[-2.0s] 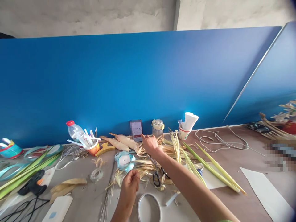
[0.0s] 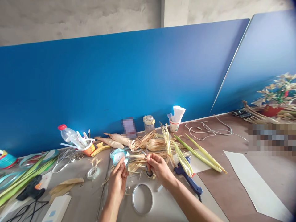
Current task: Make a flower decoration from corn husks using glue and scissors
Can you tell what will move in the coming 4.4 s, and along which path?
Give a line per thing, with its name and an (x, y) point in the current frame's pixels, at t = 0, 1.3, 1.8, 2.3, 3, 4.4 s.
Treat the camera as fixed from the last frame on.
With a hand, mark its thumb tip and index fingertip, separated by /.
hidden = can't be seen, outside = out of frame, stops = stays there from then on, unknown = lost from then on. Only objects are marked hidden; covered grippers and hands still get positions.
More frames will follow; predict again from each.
thin corn husk strip: (136, 158) (136, 174) (136, 175) (137, 175) (137, 184) (138, 174)
left hand: (125, 163)/(124, 157) (131, 176)/(135, 176) (130, 178)/(135, 179) (133, 178)/(136, 181) (132, 179)/(135, 185) (132, 182)/(135, 186)
right hand: (148, 157)/(148, 161) (140, 175)/(141, 178) (139, 176)/(140, 180) (140, 175)/(142, 178) (143, 192)/(145, 196) (149, 171)/(147, 174)

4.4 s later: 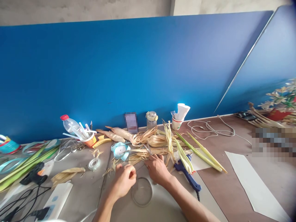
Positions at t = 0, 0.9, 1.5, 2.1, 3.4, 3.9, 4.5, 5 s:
thin corn husk strip: (139, 168) (141, 165) (141, 164) (144, 158) (148, 154) (147, 155) (130, 152) (131, 153)
left hand: (132, 175)/(135, 178) (135, 165)/(136, 171) (136, 169)/(139, 168) (133, 165)/(136, 168) (134, 160)/(137, 163) (132, 161)/(133, 162) (121, 159)/(121, 160) (120, 158)/(120, 157)
right hand: (149, 166)/(147, 168) (151, 162)/(151, 165) (146, 166)/(147, 168) (156, 150)/(155, 147) (166, 142)/(166, 143) (161, 144)/(159, 145) (160, 147)/(157, 144) (144, 150)/(141, 153)

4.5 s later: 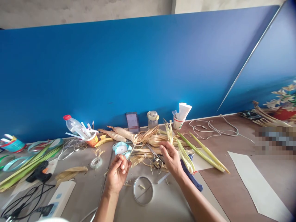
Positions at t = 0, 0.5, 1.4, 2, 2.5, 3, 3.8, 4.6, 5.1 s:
wide dried corn husk piece: hidden hidden hidden hidden hidden hidden hidden (136, 156) (141, 132)
thin corn husk strip: (131, 152) (132, 153) (139, 159) (139, 158) hidden hidden hidden hidden hidden
left hand: (122, 159)/(122, 160) (121, 157)/(121, 157) (137, 162)/(141, 166) (136, 163)/(138, 159) (136, 165)/(139, 161) (135, 162)/(138, 160) (134, 161)/(136, 160) (132, 160)/(135, 159) (130, 156)/(130, 156)
right hand: (161, 147)/(158, 144) (145, 150)/(142, 152) (139, 157)/(140, 161) (145, 158)/(143, 162) (172, 146)/(170, 143) (176, 146)/(174, 140) (160, 150)/(158, 153) (143, 152)/(142, 153) (146, 134)/(147, 136)

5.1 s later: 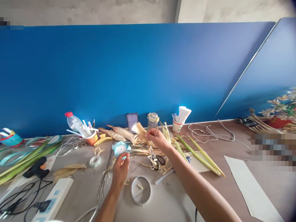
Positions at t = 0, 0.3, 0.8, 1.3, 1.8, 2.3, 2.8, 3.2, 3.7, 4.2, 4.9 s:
blue hot glue gun: (187, 162) (187, 162) (187, 162) (187, 162) (187, 162) (187, 162) (187, 162) (187, 162) (187, 162) (184, 181) (157, 150)
wide dried corn husk piece: (142, 132) (126, 146) (126, 155) (129, 161) (132, 152) (129, 158) (131, 156) (128, 161) stops
left hand: (129, 156)/(129, 155) (125, 155)/(126, 150) (124, 154)/(123, 159) (130, 157)/(132, 156) (131, 159)/(136, 156) (131, 157)/(131, 157) (131, 157)/(134, 153) (131, 156)/(130, 154) stops
right hand: (146, 134)/(148, 137) (135, 147)/(135, 147) (133, 152)/(132, 150) (132, 154)/(135, 156) (142, 152)/(144, 150) (137, 154)/(138, 155) (143, 151)/(144, 158) (148, 162)/(146, 162) (189, 202)/(188, 194) (189, 181)/(186, 171) (156, 155)/(153, 150)

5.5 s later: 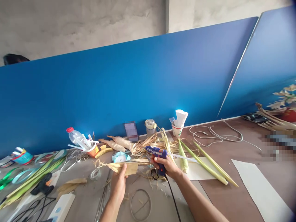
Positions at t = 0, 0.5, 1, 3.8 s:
blue hot glue gun: (160, 156) (155, 169) (165, 155) (188, 164)
wide dried corn husk piece: (125, 168) (126, 165) (126, 162) (127, 162)
right hand: (156, 160)/(153, 159) (160, 176)/(160, 173) (171, 161)/(170, 158) (202, 175)/(198, 164)

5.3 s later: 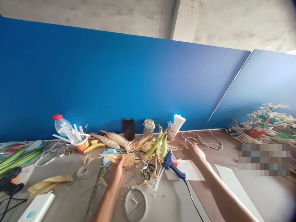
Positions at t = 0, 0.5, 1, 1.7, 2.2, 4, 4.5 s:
long yellow-green corn husk: hidden (175, 138) (147, 145) (149, 142) stops
right hand: (183, 146)/(182, 148) (174, 137)/(173, 140) (152, 146)/(148, 141) (135, 141)/(132, 131) (174, 161)/(170, 159) (157, 158)/(153, 156) (146, 168)/(147, 166)

